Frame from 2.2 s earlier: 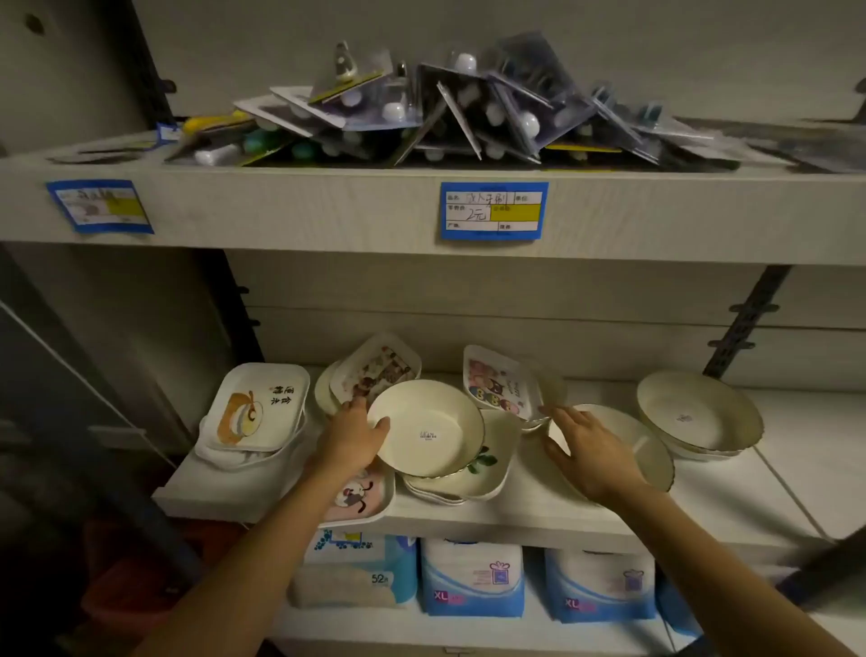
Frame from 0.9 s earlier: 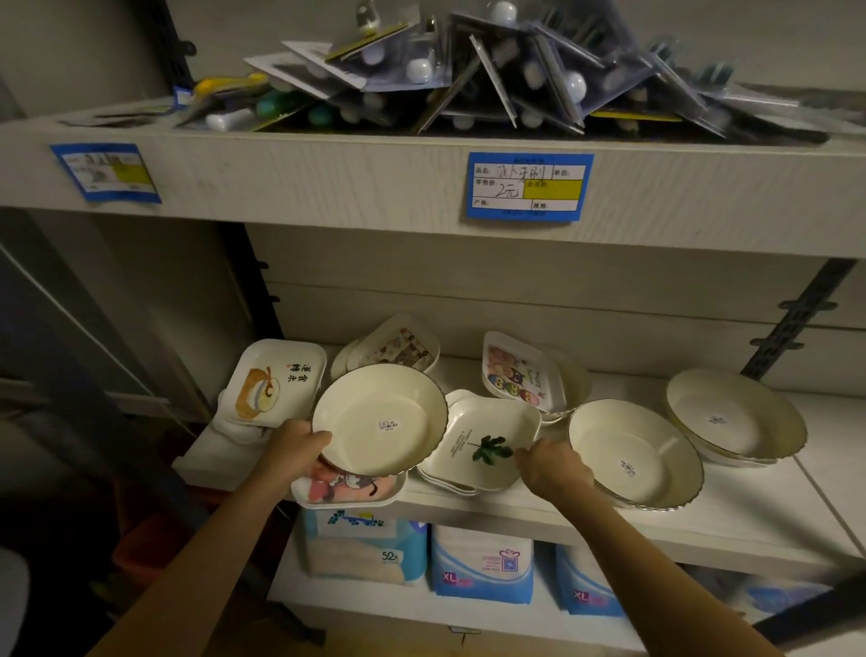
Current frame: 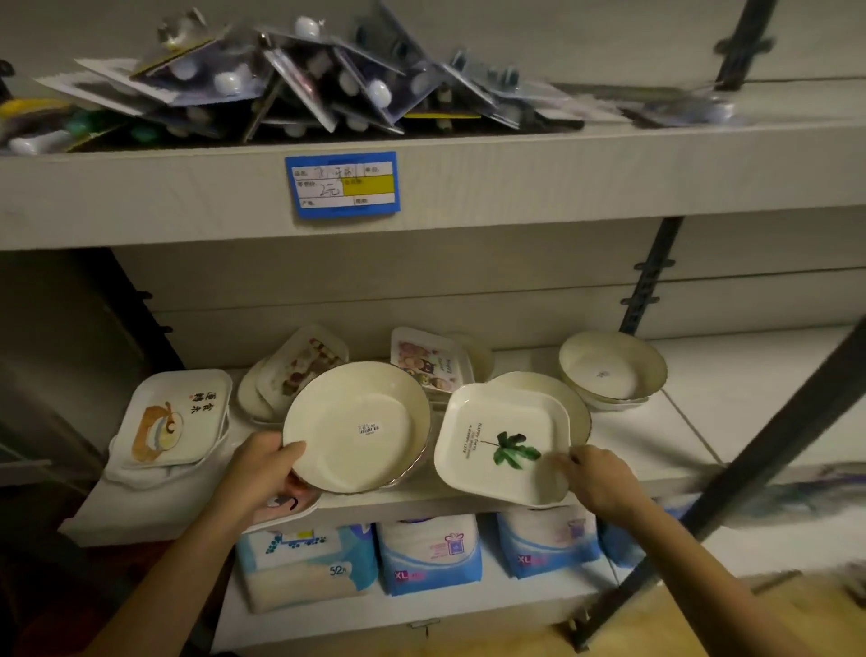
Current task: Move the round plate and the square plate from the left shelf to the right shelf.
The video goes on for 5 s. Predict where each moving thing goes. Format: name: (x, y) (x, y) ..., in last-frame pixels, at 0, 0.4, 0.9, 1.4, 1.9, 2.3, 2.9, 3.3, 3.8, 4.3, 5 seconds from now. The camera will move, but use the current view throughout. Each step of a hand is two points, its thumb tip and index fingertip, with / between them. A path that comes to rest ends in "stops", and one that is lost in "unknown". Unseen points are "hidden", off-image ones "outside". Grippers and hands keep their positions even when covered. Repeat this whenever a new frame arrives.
round cream plate with dark rim: (357, 427) (466, 455) (582, 486) (703, 528) (853, 524) (816, 441) (738, 375) (739, 360) stops
square white plate with green leaf: (502, 444) (635, 478) (771, 515) outside outside outside outside outside (839, 362) (815, 362) (856, 359)
left hand: (300, 444)/(313, 446) (428, 478)/(433, 483) (555, 497)/(563, 517) (694, 537)/(697, 559) (835, 512)/(861, 526) (829, 450)/(833, 464) (759, 393)/(748, 401) (761, 368)/(762, 386) (768, 396)/(769, 404) (771, 393)/(757, 401) outside/(842, 381)
right hand: (553, 447)/(557, 476) (688, 474)/(690, 505) (829, 507)/(823, 538) outside outside outside outside outside outside outside outside

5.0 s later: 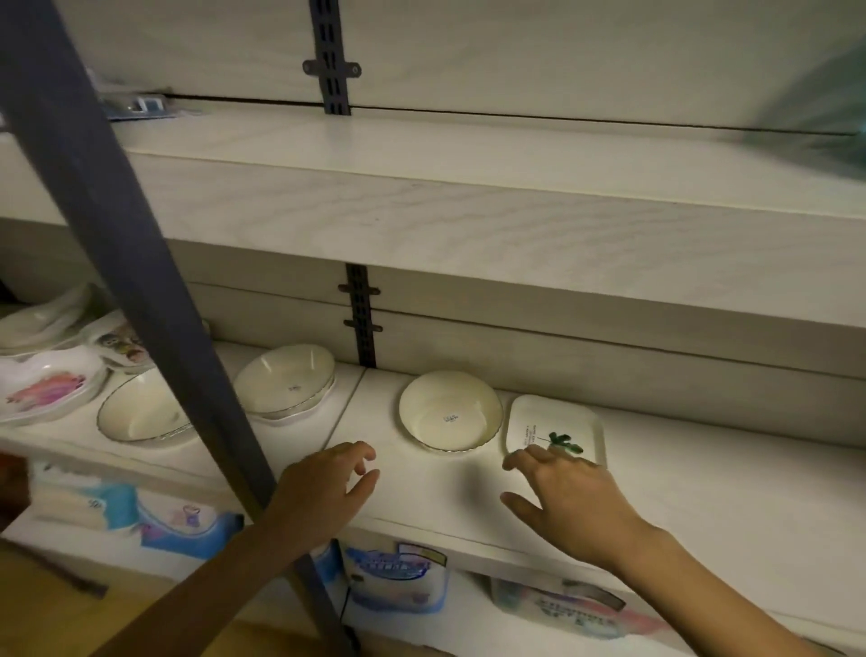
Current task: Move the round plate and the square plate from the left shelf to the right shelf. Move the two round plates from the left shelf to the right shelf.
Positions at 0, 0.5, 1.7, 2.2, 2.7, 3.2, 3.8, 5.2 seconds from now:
round cream plate with dark rim: (145, 405) (145, 405) (145, 405) (141, 400) (126, 399) (79, 367) (56, 362) (35, 566)
round cream plate with dark rim: (286, 379) (286, 379) (286, 379) (286, 379) (286, 379) (284, 381) (291, 375) (251, 656)
left hand: (390, 462)/(379, 444) (194, 522)/(179, 536) (108, 387)/(93, 400) (113, 405)/(92, 420) (100, 401)/(78, 412) (53, 378)/(27, 386) (33, 377)/outside (13, 537)/outside
right hand: (495, 481)/(493, 446) (273, 524)/(289, 489) (149, 410)/(178, 403) (174, 418)/(203, 413) (198, 416)/(224, 415) (282, 397)/(304, 405) (283, 404)/(310, 399) outside

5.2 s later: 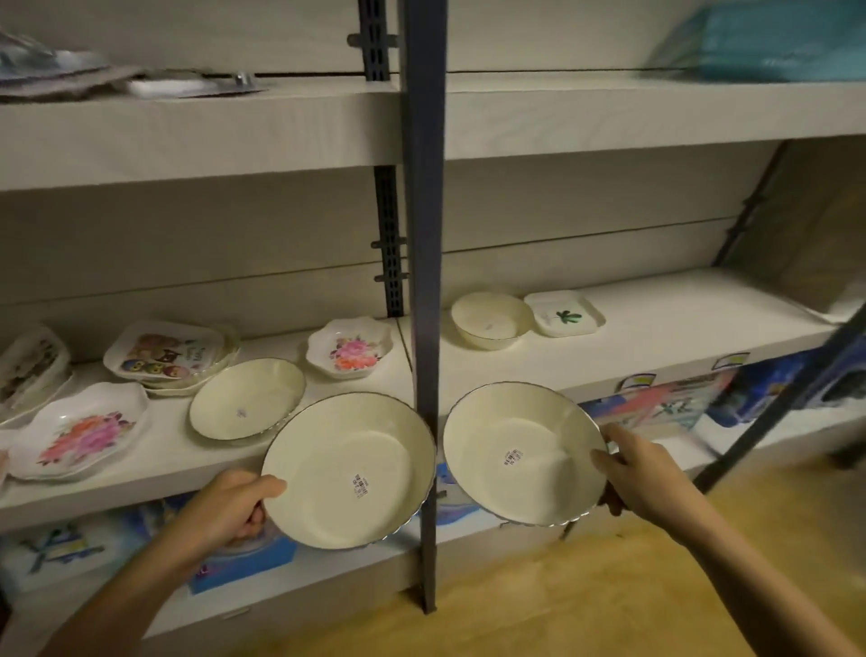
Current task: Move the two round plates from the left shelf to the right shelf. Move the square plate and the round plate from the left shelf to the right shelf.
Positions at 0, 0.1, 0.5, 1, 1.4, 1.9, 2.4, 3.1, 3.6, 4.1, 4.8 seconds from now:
round cream plate with dark rim: (349, 470) (387, 466) (494, 416) (558, 338) (572, 329) (581, 320) (588, 315) (615, 302) (606, 310) stops
round cream plate with dark rim: (525, 454) (562, 448) (663, 404) (724, 329) (707, 299) (651, 294) (639, 295) hidden hidden hidden hidden
left hand: (281, 485)/(263, 506) (330, 484)/(312, 505) (462, 423)/(462, 436) (552, 336)/(560, 345) (582, 328)/(598, 336) (606, 317)/(630, 325) (613, 312)/(637, 316) (634, 296)/(652, 300) (640, 292)/(636, 316) (624, 313)/(619, 321) (531, 432)/(514, 439)
right hand: (591, 447)/(581, 442) (629, 442)/(619, 442) (727, 404)/(714, 400) (773, 327)/(762, 327) (747, 295)/(739, 296) (684, 297)/(679, 300) (667, 294)/(663, 312) (724, 282)/(719, 293) (735, 286)/(725, 297) (689, 298)/(687, 306) (573, 383)/(562, 389)

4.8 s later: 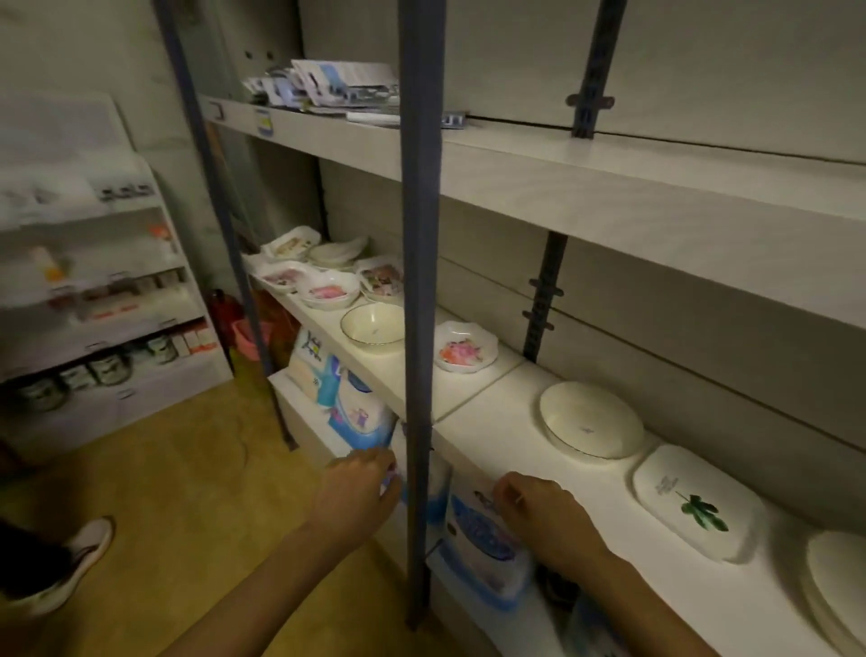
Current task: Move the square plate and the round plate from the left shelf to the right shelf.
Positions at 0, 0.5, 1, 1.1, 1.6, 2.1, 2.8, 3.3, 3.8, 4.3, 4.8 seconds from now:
round cream plate with dark rim: (375, 325) (375, 325) (375, 325) (375, 325) (375, 325) (375, 325) (371, 318) (359, 296) (356, 299) (347, 319) (330, 391)
square plate with cartoon owls: (382, 278) (382, 278) (382, 278) (382, 278) (382, 278) (382, 278) (382, 278) (386, 280) (391, 279) (355, 287) (316, 343)
left hand: (405, 468)/(400, 463) (243, 419)/(239, 419) (260, 316)/(265, 314) (266, 304)/(270, 303) (304, 285)/(304, 289) (299, 269)/(301, 273) (291, 275)/(290, 280) (360, 254)/(356, 261) (357, 257)/(358, 265) (320, 259)/(323, 269) (279, 313)/(285, 319)
right hand: (493, 490)/(493, 493) (316, 404)/(318, 406) (325, 329)/(329, 338) (332, 321)/(335, 331) (380, 321)/(385, 324) (389, 327)/(412, 346) (378, 335)/(381, 337) (377, 315)/(363, 315) (376, 315)/(375, 318) (368, 337)/(376, 345) (365, 424)/(372, 411)

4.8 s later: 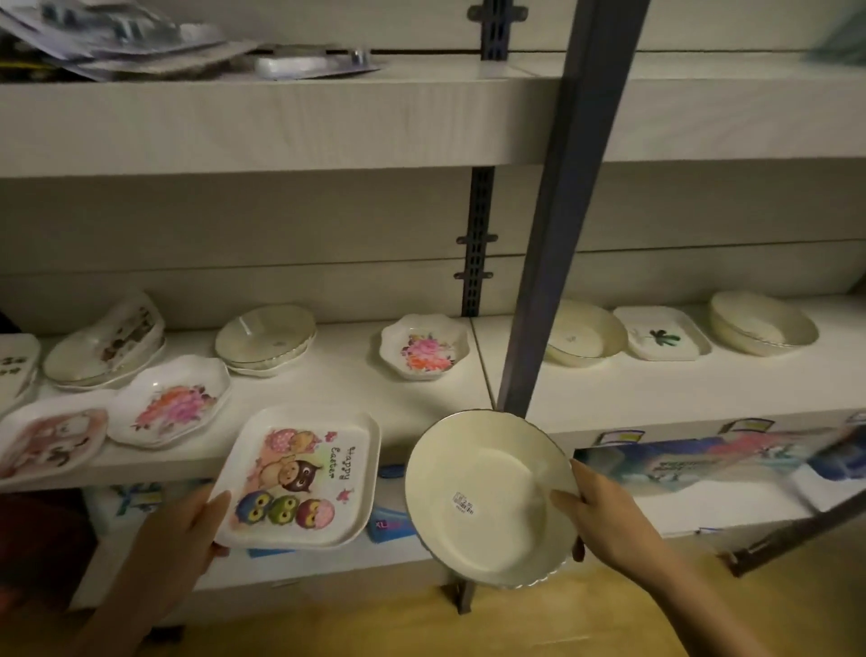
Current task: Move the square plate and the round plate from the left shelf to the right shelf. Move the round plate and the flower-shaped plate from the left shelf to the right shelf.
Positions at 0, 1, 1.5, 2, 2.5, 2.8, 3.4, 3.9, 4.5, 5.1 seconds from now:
round cream plate with dark rim: (494, 499) (723, 448) (771, 402) (788, 310) (760, 315) stops
square plate with cartoon owls: (298, 477) (565, 503) (626, 434) (678, 376) (663, 369) (666, 363) (662, 325) (656, 330) stops
left hand: (226, 492)/(237, 489) (539, 529)/(534, 524) unknown
right hand: (555, 490)/(537, 472) (792, 437)/(786, 441) (839, 391)/(832, 397) (852, 301)/(843, 314) (809, 313)/(825, 325) (826, 304)/(837, 318) (860, 332)/(852, 325) (843, 341)/(834, 337) (731, 357)/(730, 369) (588, 468)/(588, 478)

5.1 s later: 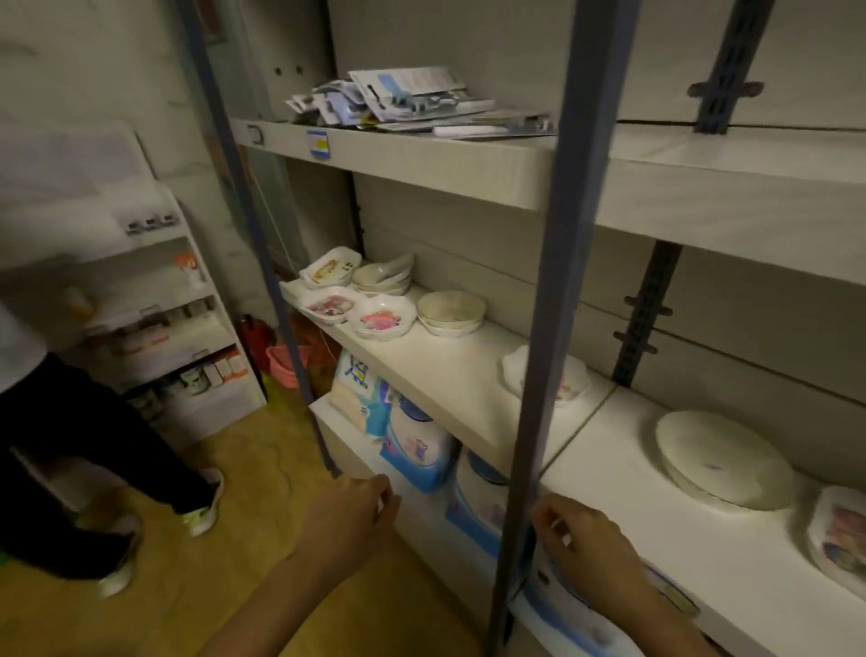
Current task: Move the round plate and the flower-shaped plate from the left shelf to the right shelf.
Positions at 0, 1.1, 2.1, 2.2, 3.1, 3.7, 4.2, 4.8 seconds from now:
round cream plate with dark rim: (451, 309) (451, 309) (451, 309) (451, 309) (442, 306) (397, 364) (461, 423) (590, 541)
flower-shaped plate with pink flowers: (552, 377) (552, 377) (539, 362) (530, 358) (480, 357) (454, 440) (554, 546) outside
left hand: (402, 487)/(395, 488) (392, 320)/(383, 327) (429, 305)/(419, 325) (435, 304)/(424, 327) (407, 304)/(402, 312) (347, 362)/(327, 374) unknown
right hand: (532, 516)/(525, 522) (482, 368)/(476, 365) (536, 387)/(542, 394) (528, 378)/(537, 386) (491, 380)/(496, 376) (489, 473)/(489, 466) (610, 614)/(595, 583) outside

